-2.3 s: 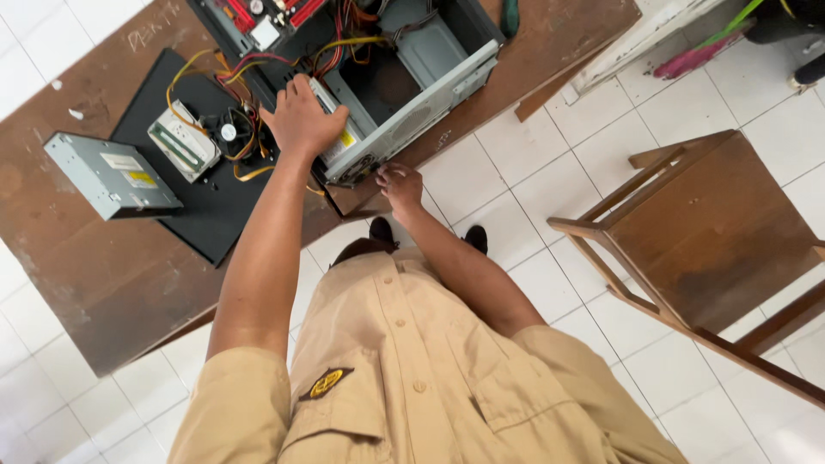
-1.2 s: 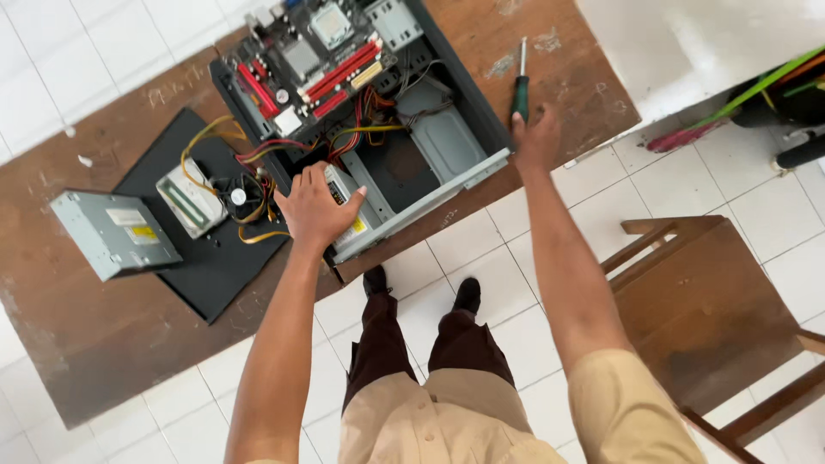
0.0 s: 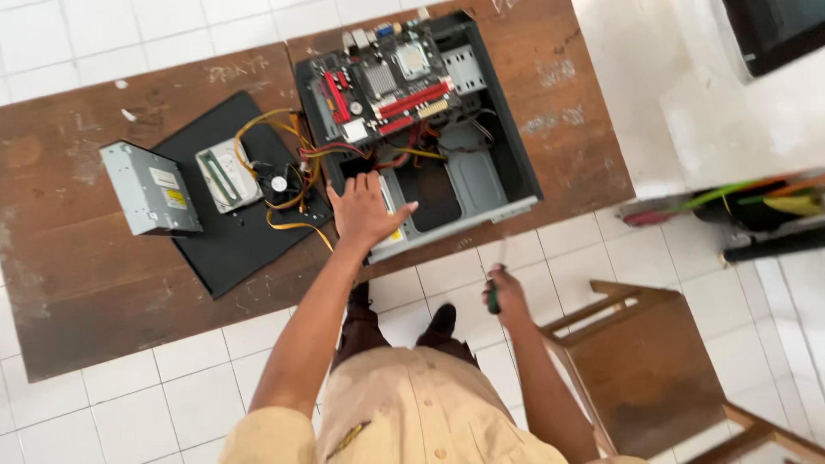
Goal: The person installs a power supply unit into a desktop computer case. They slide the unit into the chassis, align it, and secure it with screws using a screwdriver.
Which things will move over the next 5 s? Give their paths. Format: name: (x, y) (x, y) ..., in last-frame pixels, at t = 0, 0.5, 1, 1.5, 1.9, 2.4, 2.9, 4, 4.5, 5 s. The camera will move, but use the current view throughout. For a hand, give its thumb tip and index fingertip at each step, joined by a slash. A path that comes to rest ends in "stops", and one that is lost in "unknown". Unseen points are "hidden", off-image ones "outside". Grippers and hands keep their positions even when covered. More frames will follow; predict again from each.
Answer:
green-handled screwdriver: (496, 275) (432, 290) (428, 288) (430, 289) (428, 289) (429, 288) (428, 291) stops
right hand: (494, 265)/(487, 274) (429, 292)/(433, 283) (424, 291)/(428, 285) (424, 292)/(428, 286) (422, 293)/(427, 287) (423, 293)/(428, 287) (433, 284)/(424, 290) (416, 289)/(419, 297) stops

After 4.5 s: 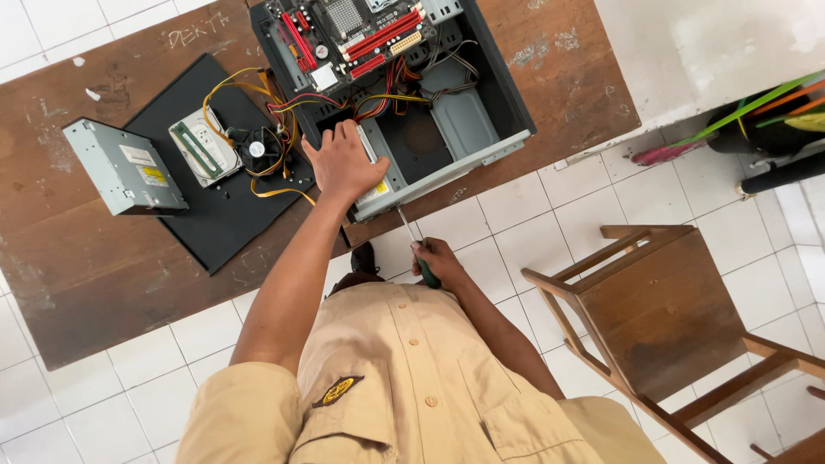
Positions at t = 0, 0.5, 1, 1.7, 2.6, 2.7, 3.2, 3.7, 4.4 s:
green-handled screwdriver: (418, 249) (417, 247) (420, 247) (416, 223) (420, 221) (430, 229) (417, 222) (411, 223) (403, 224)
right hand: (411, 243)/(413, 253) (411, 247)/(413, 253) (414, 249)/(418, 253) (399, 211)/(401, 211) (406, 213)/(406, 217) (415, 220)/(414, 222) (399, 212)/(403, 207) stops

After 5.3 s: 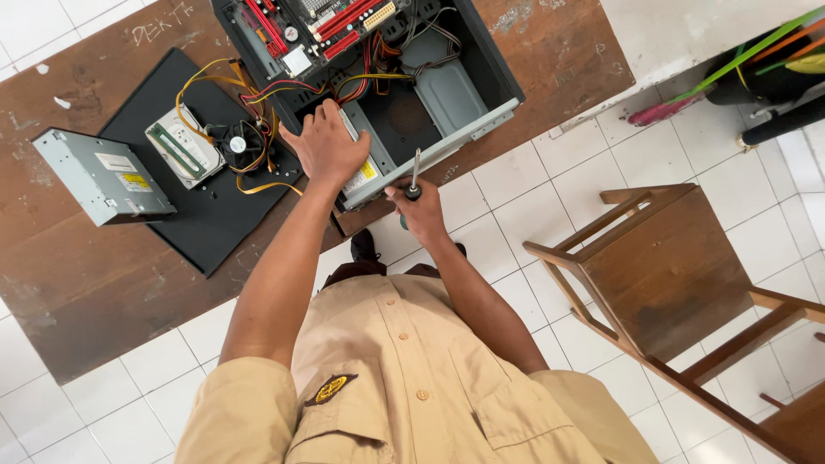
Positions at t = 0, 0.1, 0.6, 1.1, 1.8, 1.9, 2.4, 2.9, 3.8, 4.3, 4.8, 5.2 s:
green-handled screwdriver: (412, 189) (413, 190) (419, 229) (416, 231) (417, 231) (420, 229) (424, 227) (422, 227) stops
right hand: (387, 191)/(389, 189) (386, 192)/(388, 189) (412, 241)/(419, 222) (409, 241)/(417, 222) (411, 242)/(420, 219) (416, 241)/(423, 219) (422, 240)/(440, 230) (421, 237)/(439, 229) (412, 244)/(427, 239) (419, 242)/(431, 236) (419, 243)/(430, 239) (419, 241)/(428, 232)

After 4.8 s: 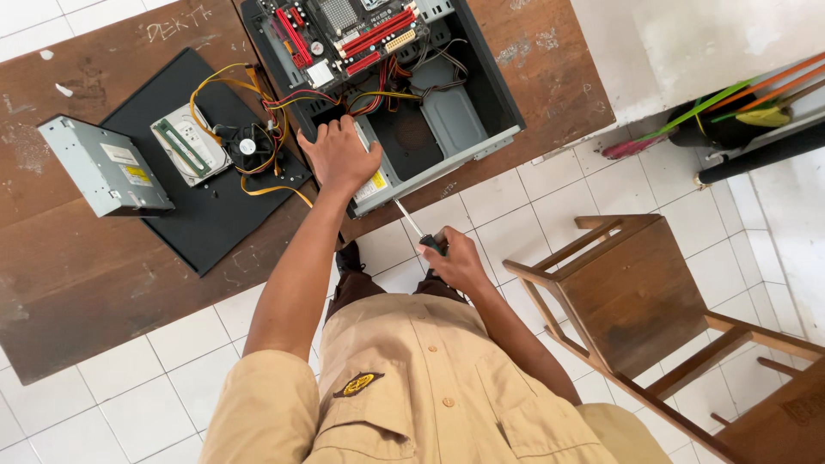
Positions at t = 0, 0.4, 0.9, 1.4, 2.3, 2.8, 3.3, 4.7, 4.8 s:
right hand: (425, 251)/(434, 249) (425, 249)/(433, 242) (425, 251)/(432, 249) (429, 244)/(433, 246) (421, 245)/(429, 248) (418, 237)/(426, 247) (423, 241)/(425, 264) (402, 234)/(404, 233) (409, 239)/(409, 238)

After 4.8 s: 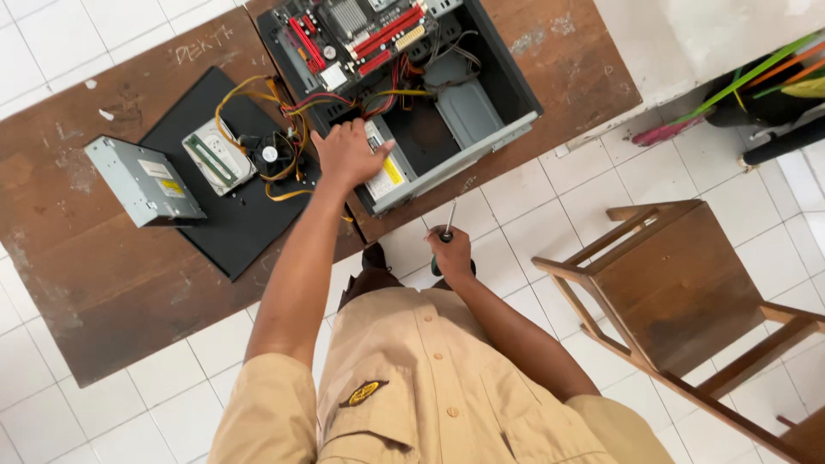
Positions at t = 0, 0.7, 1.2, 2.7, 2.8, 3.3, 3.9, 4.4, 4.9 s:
green-handled screwdriver: (446, 233) (430, 232) (406, 228) (394, 228) (394, 229) (396, 230) (398, 231) (393, 229) (391, 228)
left hand: (390, 145)/(363, 132) (388, 139)/(362, 117) (390, 139)/(360, 132) (390, 138)/(358, 132) (390, 139)/(357, 129) (389, 143)/(361, 126) (384, 180)/(364, 119) stops
right hand: (427, 235)/(428, 235) (416, 233)/(415, 237) (391, 226)/(391, 224) (382, 221)/(383, 219) stops

